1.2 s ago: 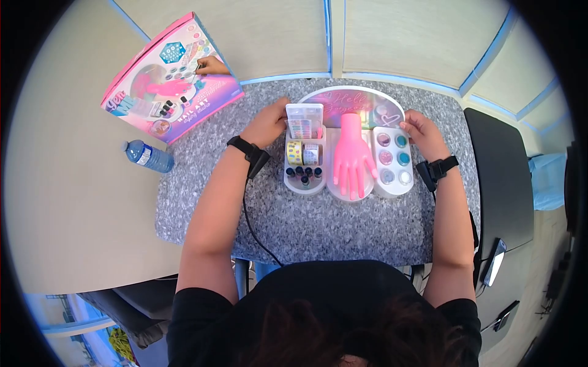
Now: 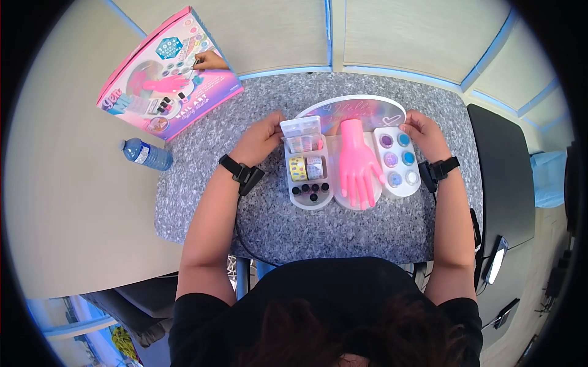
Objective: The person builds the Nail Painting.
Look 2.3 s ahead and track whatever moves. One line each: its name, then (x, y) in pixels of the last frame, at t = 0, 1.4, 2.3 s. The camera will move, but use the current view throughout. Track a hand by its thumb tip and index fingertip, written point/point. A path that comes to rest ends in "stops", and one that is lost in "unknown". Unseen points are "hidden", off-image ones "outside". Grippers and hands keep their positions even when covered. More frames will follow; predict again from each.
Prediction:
white nail art station with pink practice hand: (352, 158) (350, 108) (350, 108)
left hand: (282, 135)/(286, 131) (246, 116)/(260, 113) (216, 125)/(245, 143)
right hand: (400, 125)/(398, 122) (441, 133)/(426, 128) (445, 130)/(436, 151)

